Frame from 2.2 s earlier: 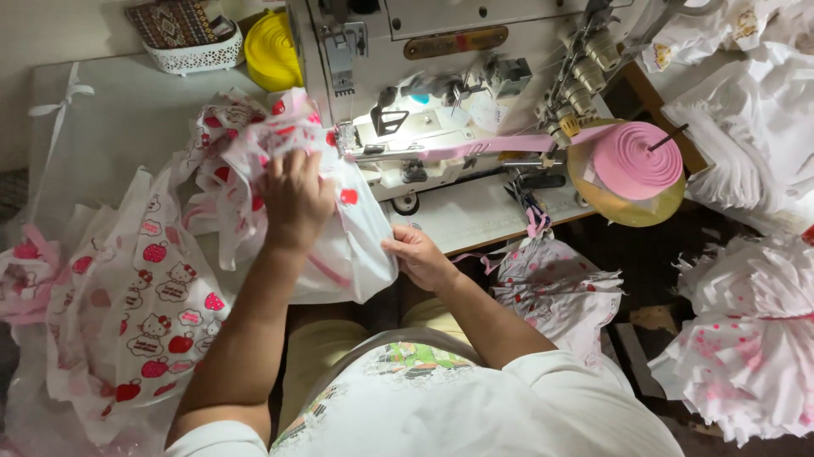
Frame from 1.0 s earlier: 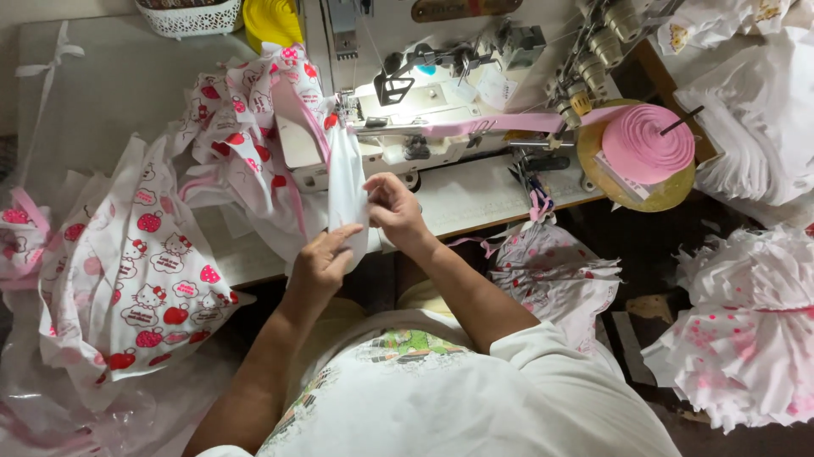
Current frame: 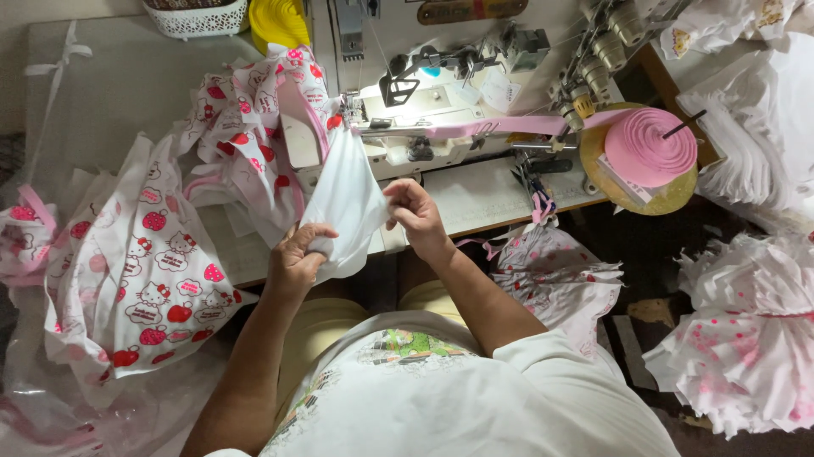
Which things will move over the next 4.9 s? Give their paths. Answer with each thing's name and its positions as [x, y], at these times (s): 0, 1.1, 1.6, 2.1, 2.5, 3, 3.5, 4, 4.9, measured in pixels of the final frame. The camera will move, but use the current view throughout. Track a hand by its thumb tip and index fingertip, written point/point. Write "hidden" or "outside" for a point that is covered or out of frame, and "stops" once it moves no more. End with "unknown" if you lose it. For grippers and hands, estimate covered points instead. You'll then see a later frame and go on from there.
white garment with red print and pink trim: [318, 171] [250, 87] [208, 86] stops
white fabric piece with red cartoon print: [150, 264] [150, 264] [150, 264] [158, 232] [158, 192] [210, 212] [239, 204] [283, 182] [344, 194]
left hand: [319, 262]/[334, 240] [256, 142]/[254, 147] [103, 195]/[109, 188] [135, 206]/[129, 200] [247, 214]/[252, 207] [209, 216]/[203, 197] [210, 184]/[206, 178] [301, 119]/[290, 103] [332, 175]/[337, 157]
right hand: [391, 209]/[387, 191] [387, 202]/[377, 180] [365, 236]/[354, 224] [341, 239]/[329, 233] [332, 224]/[322, 212] [378, 218]/[368, 195] [299, 238]/[287, 210] [346, 234]/[333, 220] [393, 227]/[390, 214]

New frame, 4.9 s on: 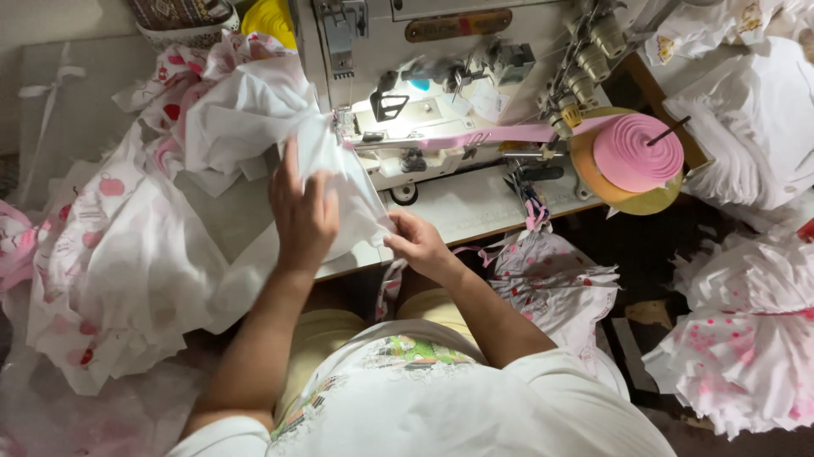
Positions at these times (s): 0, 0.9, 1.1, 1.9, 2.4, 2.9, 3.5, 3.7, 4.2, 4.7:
white fabric piece with red cartoon print: [333, 203] [304, 204] [309, 199] [313, 168] [315, 161] [335, 184] [308, 184] [301, 150] [262, 109] [267, 88]
left hand: [323, 184]/[327, 166] [351, 260]/[351, 242] [353, 247]/[342, 236] [310, 159]/[310, 132] [328, 257]/[340, 256] [337, 267]/[348, 252] [298, 169]/[293, 163] [307, 114]/[302, 116] [307, 120]/[309, 96] [256, 85]/[238, 52]
right hand: [385, 234]/[382, 221] [364, 203]/[358, 204] [377, 225]/[373, 228] [368, 222]/[377, 233] [365, 226]/[361, 218] [391, 185]/[385, 186] [372, 205]/[370, 216] [365, 194]/[364, 201] [351, 169]/[343, 160] [358, 217]/[346, 196]

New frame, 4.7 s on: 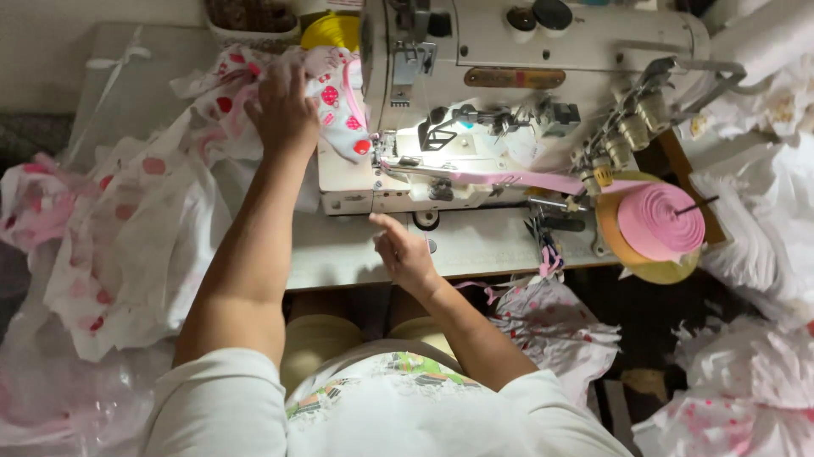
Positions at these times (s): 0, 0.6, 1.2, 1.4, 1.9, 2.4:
white fabric piece with red cartoon print: [318, 108] [316, 133] [316, 133] [316, 133] [316, 133] hidden
left hand: [309, 103]/[299, 72] [259, 390]/[244, 367] outside outside outside outside
right hand: [380, 242]/[373, 221] [369, 269]/[362, 267] [364, 279]/[358, 279] [315, 306]/[306, 308] outside outside

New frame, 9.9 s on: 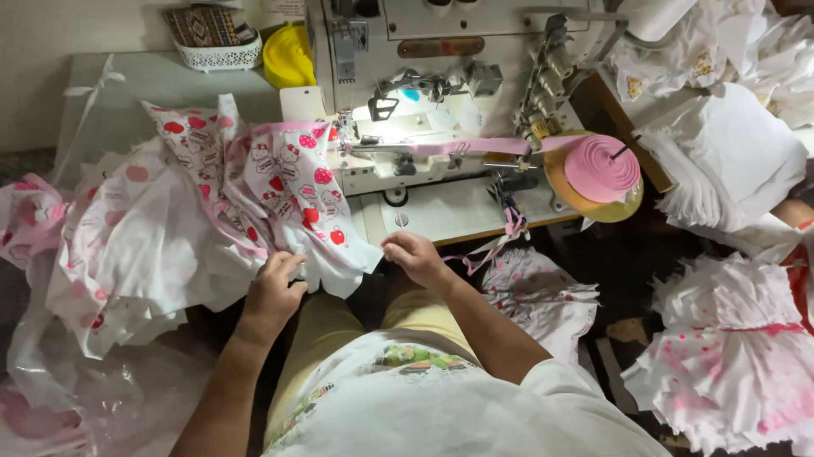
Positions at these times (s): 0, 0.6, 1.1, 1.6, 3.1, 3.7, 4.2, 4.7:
white fabric piece with red cartoon print: [303, 203] [325, 217] [262, 223] [249, 186] [271, 182] [280, 178] [300, 171] [319, 182]
left hand: [301, 279]/[303, 255] [285, 172]/[296, 143] [300, 264]/[296, 250] [226, 246]/[238, 218] [327, 164]/[340, 153] [344, 170]/[342, 144] [339, 202]/[338, 165] [312, 122]/[314, 110]
right hand: [385, 244]/[379, 244] [377, 245]/[382, 249] [261, 190]/[246, 176] [430, 154]/[436, 141] [330, 214]/[331, 215] [382, 209]/[384, 215] [381, 205]/[384, 211] [363, 212]/[365, 218]

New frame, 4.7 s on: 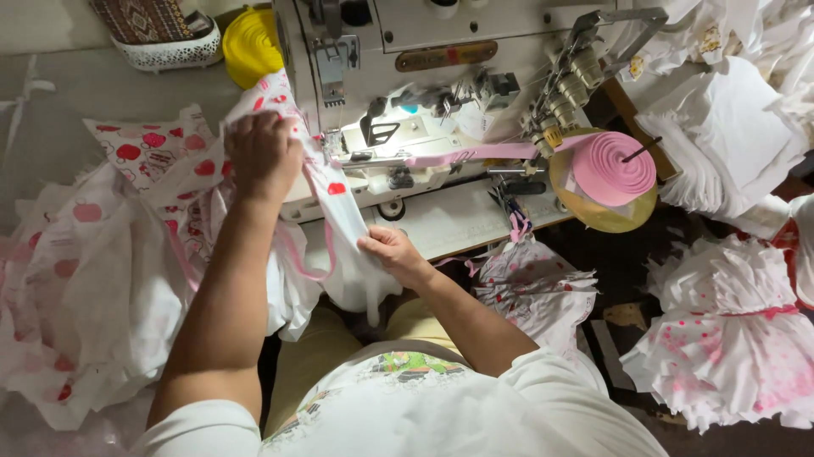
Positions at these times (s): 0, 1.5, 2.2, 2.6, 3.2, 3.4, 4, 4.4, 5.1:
white garment with red print and pink trim: [153, 150] [153, 150] [153, 150] [153, 150] [122, 155] stops
white fabric piece with red cartoon print: [305, 203] [308, 228] [276, 200] [270, 183] [201, 126] [213, 117] stops
white fabric piece with red cartoon print: [95, 292] [95, 292] [95, 292] [95, 292] [95, 292] [82, 294] [119, 361] [205, 282] [242, 257]
left hand: [291, 137]/[292, 122] [303, 295]/[317, 267] [251, 134]/[268, 116] [272, 214]/[270, 199] [176, 255]/[158, 232] [176, 283]/[172, 276] outside [98, 261]/[83, 234] [256, 166]/[248, 157]
right hand: [359, 237]/[361, 243] [380, 253]/[368, 235] [344, 191]/[334, 181] [354, 259]/[341, 248] [228, 254]/[208, 223] [223, 242]/[201, 207] [222, 255]/[209, 253] [292, 238]/[278, 218] [322, 291]/[307, 271]

